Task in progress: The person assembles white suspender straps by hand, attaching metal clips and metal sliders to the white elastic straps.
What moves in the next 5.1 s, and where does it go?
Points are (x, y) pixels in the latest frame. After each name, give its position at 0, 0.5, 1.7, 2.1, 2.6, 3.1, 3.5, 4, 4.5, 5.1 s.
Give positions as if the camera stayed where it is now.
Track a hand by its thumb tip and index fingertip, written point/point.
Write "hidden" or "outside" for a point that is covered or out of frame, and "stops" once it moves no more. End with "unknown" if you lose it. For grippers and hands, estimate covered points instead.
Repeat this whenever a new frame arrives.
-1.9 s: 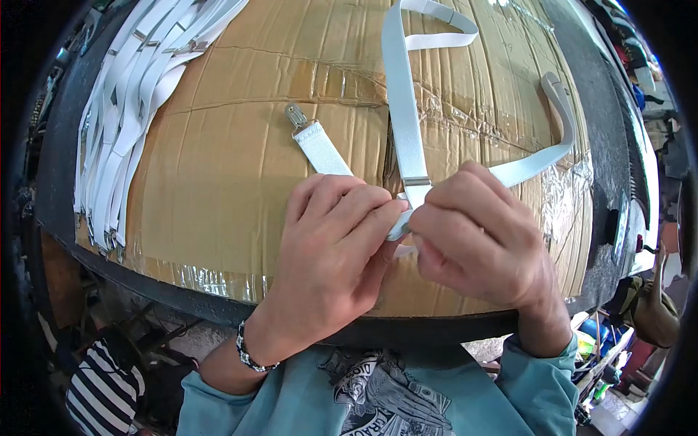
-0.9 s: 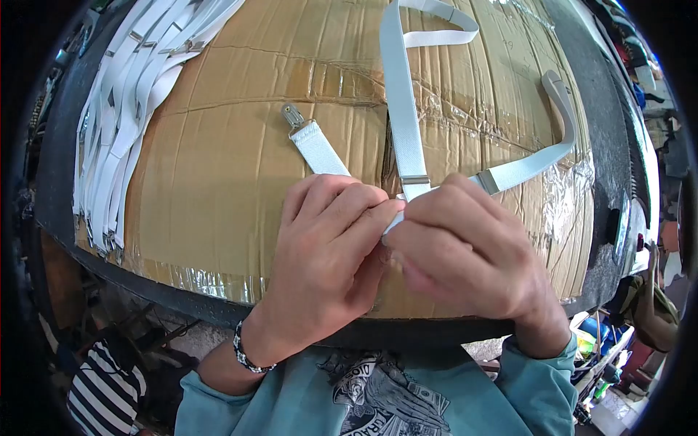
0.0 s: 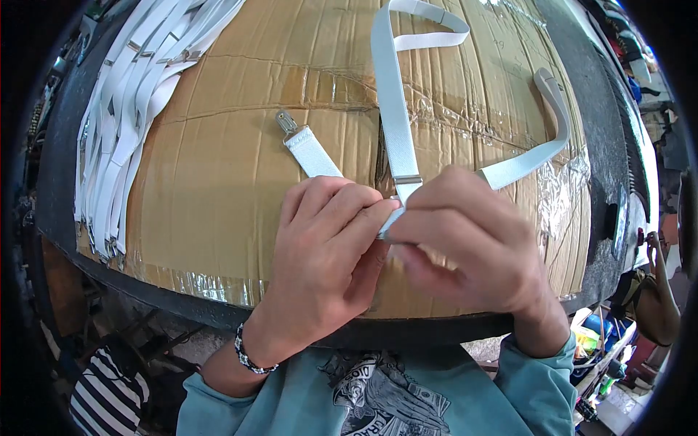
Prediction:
white suspenders with metal clips and sliders: (406, 173) (407, 173) (408, 173) (409, 174) (412, 179) (410, 178) (409, 175) (428, 158) (488, 215) (465, 215)
small gray-brown lump: hidden hidden (433, 205) (430, 217) (424, 232) (437, 215) (446, 201) (426, 197) (466, 249) (395, 278)
left hand: (379, 242)/(393, 207) (377, 242)/(393, 206) (379, 241)/(397, 205) (380, 242)/(394, 209) (383, 244)/(398, 208) (381, 246)/(394, 209) (388, 234)/(388, 207) (383, 245)/(396, 222) (374, 259)/(401, 234) (371, 264)/(400, 234)
right hand: (414, 233)/(410, 224) (407, 238)/(399, 231) (437, 212)/(433, 197) (438, 211)/(438, 204) (437, 231)/(437, 221) (426, 234)/(423, 221) (452, 205)/(452, 194) (438, 207)/(430, 190) (469, 260)/(480, 247) (409, 279)/(408, 265)

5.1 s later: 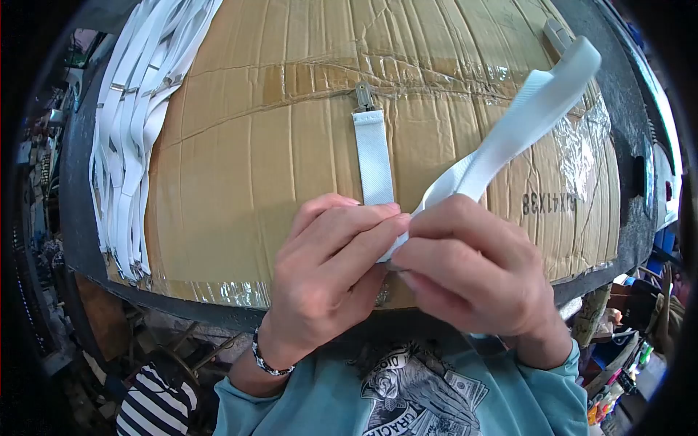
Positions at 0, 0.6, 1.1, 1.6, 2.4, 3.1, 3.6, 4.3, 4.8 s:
white suspenders with metal clips and sliders: (471, 187) (440, 169) (444, 167) (447, 163) (451, 156) (454, 177) (458, 200) (422, 88) outside
small gray-brown lump: (397, 267) (396, 247) (396, 251) (399, 245) (458, 226) hidden hidden (524, 227) (605, 152)
left hand: (377, 253)/(399, 218) (368, 257)/(393, 217) (374, 255)/(391, 217) (377, 252)/(390, 217) (391, 239)/(397, 215) (381, 253)/(391, 222) (358, 273)/(368, 251) (271, 169)/(266, 148) unknown
right hand: (416, 267)/(406, 253) (412, 254)/(398, 233) (411, 254)/(397, 239) (420, 247)/(408, 228) (462, 234)/(467, 215) (440, 277)/(444, 265) (449, 299)/(460, 282) (530, 243)/(553, 219) unknown

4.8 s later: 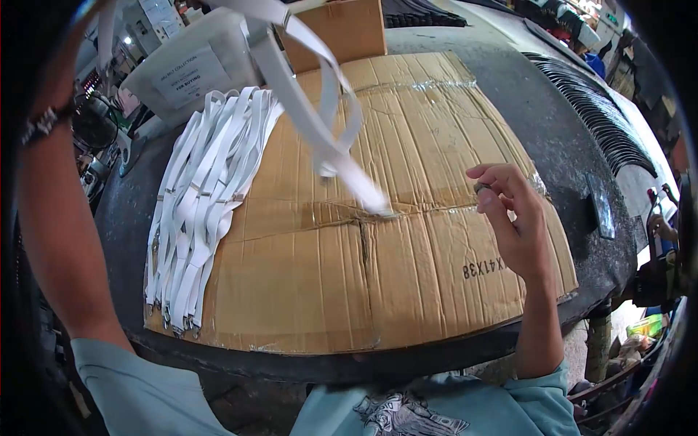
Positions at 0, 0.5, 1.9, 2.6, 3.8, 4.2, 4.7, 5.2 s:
white suspenders with metal clips and sliders: (331, 139) (290, 71) (412, 203) (405, 210) (402, 218) (399, 217) (401, 217) (407, 219)
small gray-brown lump: (472, 220) (512, 184) (414, 248) (411, 257) (381, 288) (416, 271) (408, 278) (399, 285)

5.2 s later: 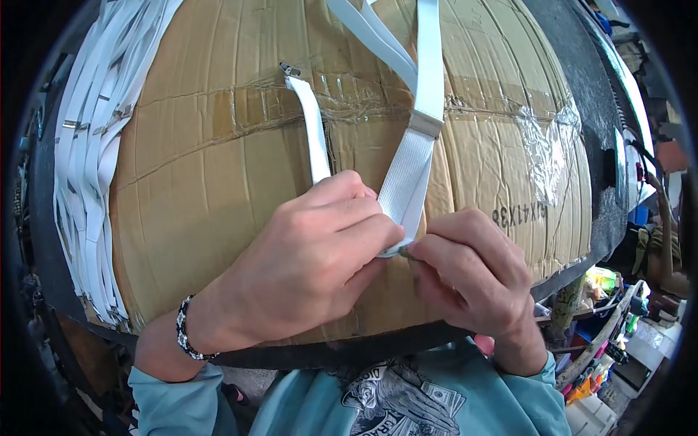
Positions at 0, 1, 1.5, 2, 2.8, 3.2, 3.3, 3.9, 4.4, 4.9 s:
white suspenders with metal clips and sliders: (425, 124) (418, 130) (417, 131) (416, 131) (417, 134) stops
small gray-brown lump: (405, 252) (397, 253) (412, 250) (409, 247) (406, 247) (405, 248) (406, 249) (408, 255) (421, 258) (415, 257)
right hand: (426, 261)/(424, 239) (417, 260)/(416, 242) (432, 259)/(430, 240) (432, 270)/(429, 245) (430, 282)/(426, 260) (425, 259)/(423, 245) (428, 260)/(418, 248) (426, 265)/(424, 251) (435, 267)/(437, 249) (432, 265)/(425, 255)

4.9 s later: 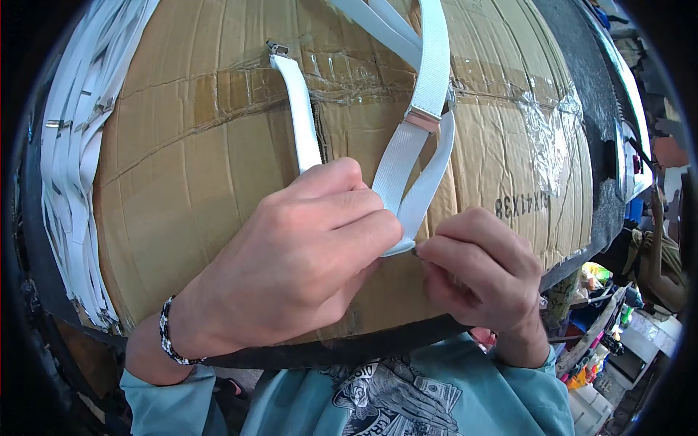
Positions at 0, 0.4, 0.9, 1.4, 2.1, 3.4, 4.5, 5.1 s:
white suspenders with metal clips and sliders: (422, 120) (423, 121) (423, 121) (423, 122) (419, 130) (411, 137) (406, 103) (408, 106)
small gray-brown lump: (416, 251) (409, 252) (404, 249) (403, 252) (498, 219) (499, 208) hidden (439, 283)
left hand: (365, 261)/(393, 236) (367, 262)/(395, 237) (365, 262)/(394, 237) (364, 262)/(395, 238) (344, 263)/(377, 236) (352, 269)/(384, 243) (355, 267)/(385, 243) (343, 281)/(384, 248)
right hand: (433, 259)/(427, 248) (428, 262)/(427, 246) (426, 256)/(421, 246) (426, 257)/(423, 246) (494, 228)/(503, 206) (497, 228)/(499, 195) (405, 291)/(400, 275) (408, 287)/(403, 268)

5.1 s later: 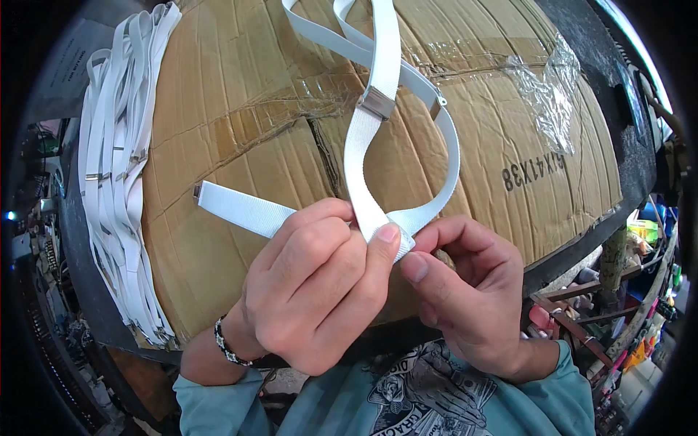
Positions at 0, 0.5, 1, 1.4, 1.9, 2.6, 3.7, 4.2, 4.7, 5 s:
white suspenders with metal clips and sliders: (375, 105) (373, 105) (373, 110) (369, 113) (376, 104) (383, 107) (379, 97) (366, 96) (355, 94) (357, 92)
small gray-brown lump: (442, 257) hidden hidden hidden (458, 235) (450, 237) (448, 243) (441, 226) stops
left hand: (357, 267)/(377, 229) (356, 268)/(379, 235) (384, 253)/(385, 238) (373, 251)/(390, 231) (375, 229)/(391, 213) (369, 238)/(388, 207) (378, 241)/(376, 226) (370, 233)/(368, 221) (345, 247)/(359, 202) (348, 243)/(362, 205)
right hand: (409, 263)/(406, 248) (411, 252)/(401, 247) (408, 242)/(407, 243) (415, 236)/(419, 240) (412, 232)/(410, 229) (405, 231)/(403, 229) (404, 233)/(401, 249) (398, 217)/(394, 234) (392, 222)/(383, 219) (396, 221)/(383, 219)

